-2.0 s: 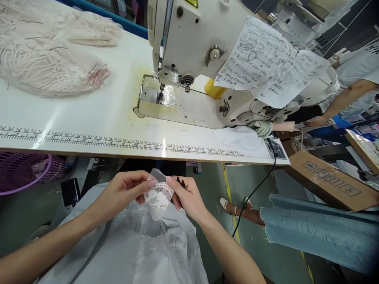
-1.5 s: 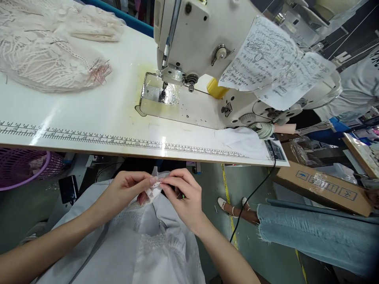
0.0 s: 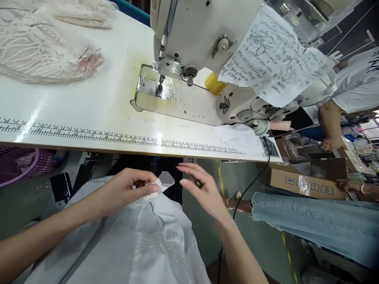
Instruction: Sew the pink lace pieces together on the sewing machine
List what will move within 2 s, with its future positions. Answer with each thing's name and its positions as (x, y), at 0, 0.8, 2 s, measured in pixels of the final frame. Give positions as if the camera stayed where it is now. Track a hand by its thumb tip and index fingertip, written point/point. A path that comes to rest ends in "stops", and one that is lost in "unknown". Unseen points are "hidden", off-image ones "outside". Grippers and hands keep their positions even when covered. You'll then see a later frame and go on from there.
green thread snips: (198, 184) (179, 185) (217, 188)
left hand: (163, 185)/(153, 199) (152, 186)/(158, 185) (152, 178)/(153, 186)
right hand: (182, 179)/(178, 173) (153, 191)/(154, 186) (209, 182)/(213, 192)

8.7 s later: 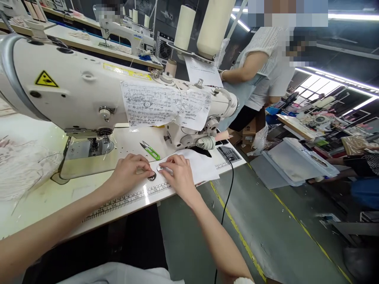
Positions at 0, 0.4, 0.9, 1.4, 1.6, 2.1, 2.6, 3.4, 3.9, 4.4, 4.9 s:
empty silver bobbin: (160, 168) (161, 170) (164, 169) (161, 170) (161, 171) (176, 159) (230, 120) (165, 76) (163, 76) (163, 76) (160, 76)
left hand: (156, 171)/(149, 177) (154, 172)/(151, 175) (184, 71)/(172, 76) (185, 67)/(166, 76) (185, 62)/(165, 75) (184, 45)/(174, 42) (187, 136)/(169, 135) (158, 118)/(156, 142) (177, 156)/(173, 171) (174, 135)/(167, 154) (160, 111)/(157, 138)
right hand: (161, 169)/(160, 165) (160, 172)/(162, 167) (161, 173)/(162, 168) (157, 176)/(159, 168) (157, 176)/(160, 168) (175, 158)/(177, 157) (233, 112)/(234, 106) (159, 78)/(165, 74) (196, 94)/(213, 96) (192, 82)/(198, 85) (156, 68)/(155, 68)

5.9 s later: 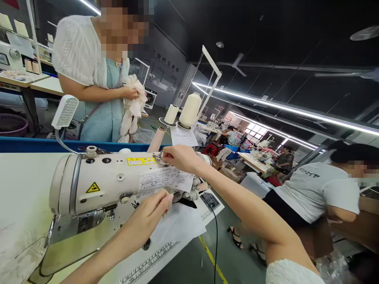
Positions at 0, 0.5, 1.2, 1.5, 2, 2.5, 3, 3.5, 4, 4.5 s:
bobbin full of white thread: (171, 197) (171, 194) (176, 182) (170, 178) (165, 178) (168, 181) (161, 176) (175, 158) (168, 176) (171, 154)
left hand: (173, 192)/(163, 210) (177, 183)/(171, 201) (181, 175)/(176, 189) (174, 170)/(173, 182) (167, 171)/(169, 181) (167, 176)/(170, 183) (160, 173)/(163, 179) (170, 156)/(176, 159) (165, 173)/(169, 176) (171, 154)/(175, 153)
right hand: (169, 157)/(167, 160) (166, 155)/(165, 158) (175, 155)/(174, 159) (167, 152)/(165, 156) (165, 155)/(165, 158) (170, 160)/(168, 165) (166, 166)/(162, 170) (167, 149)/(166, 151) (166, 160)/(167, 165) (164, 152)/(165, 153)

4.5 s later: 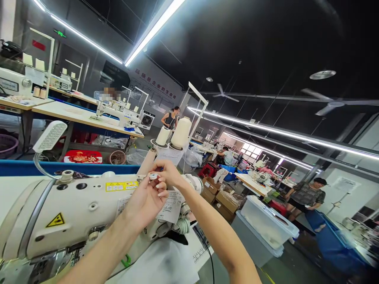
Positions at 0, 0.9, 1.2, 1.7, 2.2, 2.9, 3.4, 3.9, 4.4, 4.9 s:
green thread snips: (126, 260) (126, 260) (126, 260) hidden hidden (163, 186) (162, 185) (148, 241) (108, 259) (107, 260)
bobbin full of white thread: (153, 177) (151, 196) (151, 195) (151, 197) (150, 199) (153, 198) (153, 198) outside hidden hidden
left hand: (155, 176)/(157, 176) (148, 195)/(152, 199) (150, 194)/(153, 198) (149, 195)/(151, 200) (149, 195)/(153, 201) (151, 196)/(155, 202) (151, 197)/(154, 203) (124, 265)/outside outside outside
right hand: (149, 174)/(149, 176) (158, 174)/(143, 176) (164, 180)/(149, 171) (144, 245)/(144, 251) (128, 251)/(117, 244) (165, 187)/(162, 184) (165, 186)/(160, 183) (152, 243)/(147, 229) (113, 270)/(109, 266) outside

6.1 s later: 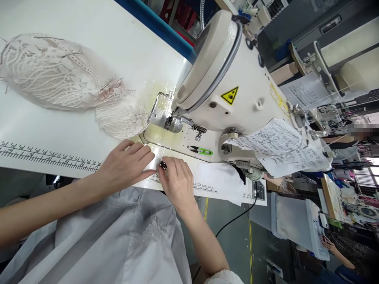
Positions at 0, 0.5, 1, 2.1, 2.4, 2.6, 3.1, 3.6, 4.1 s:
metal bobbin case: (163, 165) (158, 172) (151, 181) (158, 184) (158, 192) (159, 193) (157, 188) (155, 184) (159, 202)
bobbin full of white thread: hidden hidden (151, 181) (164, 187) (165, 195) (167, 197) (158, 190) (157, 186) (161, 203)
left hand: (157, 167)/(149, 165) (142, 190)/(156, 178) (154, 183)/(152, 167) (166, 188)/(160, 184) (168, 198)/(157, 197) (169, 203)/(161, 197) (164, 190)/(160, 186) (162, 185)/(157, 182) (161, 205)/(170, 198)
right hand: (161, 165)/(160, 160) (181, 174)/(181, 170) (144, 198)/(151, 173) (181, 179)/(176, 184) (163, 181)/(162, 184) (163, 175)/(162, 178) (173, 184)/(171, 178) (169, 192)/(165, 197) (176, 181)/(175, 189)

